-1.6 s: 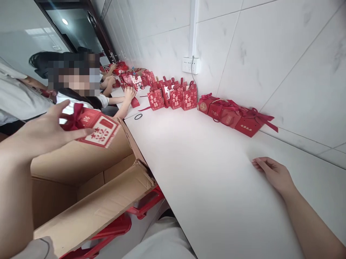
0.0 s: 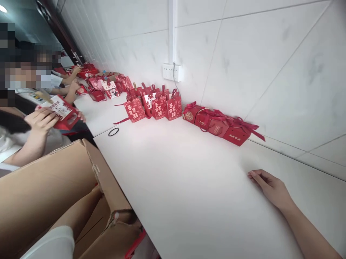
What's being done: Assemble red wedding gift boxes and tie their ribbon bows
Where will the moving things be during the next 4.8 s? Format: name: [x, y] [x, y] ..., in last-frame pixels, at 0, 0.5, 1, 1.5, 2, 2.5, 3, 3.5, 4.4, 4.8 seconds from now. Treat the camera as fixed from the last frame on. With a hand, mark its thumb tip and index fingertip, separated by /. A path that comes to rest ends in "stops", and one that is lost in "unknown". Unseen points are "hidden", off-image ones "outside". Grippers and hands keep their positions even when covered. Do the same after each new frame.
red gift box with round gold emblem and bow: [238, 132] [238, 132] [239, 132] [229, 185] [227, 202] [221, 200] [222, 202] [227, 201] [237, 202] [237, 202]
right hand: [252, 174]/[250, 175] [249, 131]/[256, 123] [239, 137]/[247, 126] [258, 189]/[244, 165] [268, 198]/[257, 186] [239, 211]/[232, 213] [240, 207]/[231, 198] [247, 210]/[232, 205] [282, 214]/[265, 201] [276, 210]/[266, 209]

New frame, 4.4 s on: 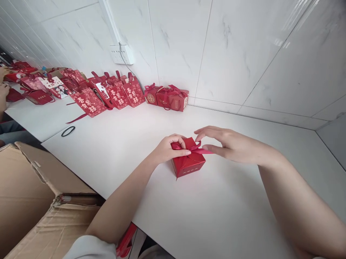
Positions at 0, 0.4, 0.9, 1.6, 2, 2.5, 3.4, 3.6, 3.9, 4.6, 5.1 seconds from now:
red gift box with round gold emblem and bow: [188, 158] [187, 157] [190, 160] [186, 155] [188, 157] [181, 149] stops
left hand: [192, 153]/[185, 151] [174, 136]/[172, 139] [183, 150]/[175, 155] [175, 146]/[163, 152] [176, 147]/[164, 152] [169, 130]/[167, 133] [177, 145]/[176, 148] [176, 144]/[176, 145] [173, 139]/[172, 140] [176, 151]/[171, 154] [177, 155]/[177, 158]
right hand: [206, 148]/[197, 144] [202, 147]/[200, 150] [201, 154]/[206, 156] [198, 146]/[213, 151] [200, 146]/[213, 152] [201, 144]/[207, 155] [199, 134]/[194, 134] [193, 144]/[183, 141] [192, 146]/[182, 143] [193, 147]/[178, 145] [194, 146]/[179, 144]

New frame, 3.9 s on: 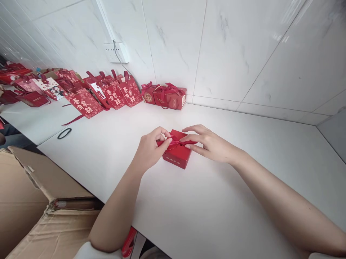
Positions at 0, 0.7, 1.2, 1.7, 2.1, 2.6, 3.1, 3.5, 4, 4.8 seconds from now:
left hand: [170, 139]/[169, 140] [173, 151]/[168, 154] [175, 156]/[175, 158] [160, 140]/[157, 152] [170, 135]/[169, 133] [169, 140]/[167, 133] [171, 150]/[168, 137] [172, 132]/[172, 135] [169, 133]/[168, 137] [169, 138]/[165, 143]
right hand: [190, 146]/[180, 142] [191, 147]/[176, 145] [192, 146]/[176, 144] [198, 145]/[175, 149] [199, 142]/[180, 140] [192, 140]/[187, 138] [192, 133]/[192, 135] [191, 139]/[196, 146] [190, 137]/[196, 145] [194, 131]/[202, 140]

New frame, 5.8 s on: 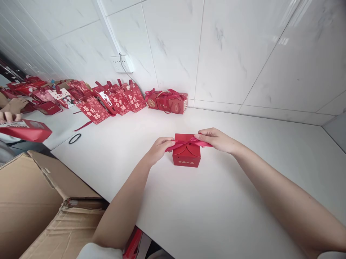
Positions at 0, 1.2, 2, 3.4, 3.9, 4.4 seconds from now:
red gift box with round gold emblem and bow: [187, 150] [187, 150] [188, 150] [193, 135] [186, 131] [190, 128]
left hand: [176, 142]/[169, 148] [175, 147]/[173, 157] [175, 153]/[175, 163] [185, 143]/[186, 133] [184, 135]/[179, 125] [180, 128]/[182, 131]
right hand: [196, 136]/[202, 145] [203, 143]/[202, 154] [203, 150]/[205, 160] [202, 135]/[197, 125] [199, 130]/[196, 128] [201, 132]/[195, 122]

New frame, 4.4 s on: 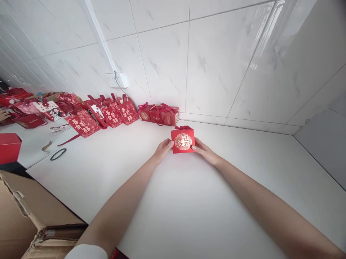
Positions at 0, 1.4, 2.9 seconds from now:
red gift box with round gold emblem and bow: [183, 140] [184, 140] [185, 147]
left hand: [173, 141]/[175, 143] [174, 142]/[178, 143] [178, 161]/[180, 142]

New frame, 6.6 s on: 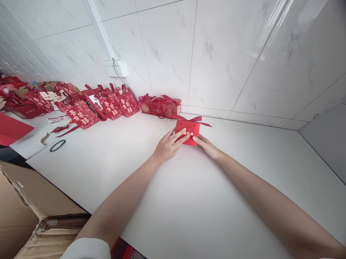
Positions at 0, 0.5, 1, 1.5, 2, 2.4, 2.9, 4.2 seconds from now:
left hand: [179, 143]/[189, 136] [181, 145]/[189, 136] [184, 147]/[171, 122] [185, 144]/[184, 132] [179, 139]/[174, 124] [174, 133]/[174, 125] [183, 146]/[178, 125] unknown
right hand: [194, 135]/[186, 128] [195, 136]/[188, 130] [203, 129]/[188, 129] [196, 134]/[189, 125] [201, 131]/[188, 130] [196, 134]/[189, 127] [202, 128]/[193, 129] [199, 132]/[190, 127]

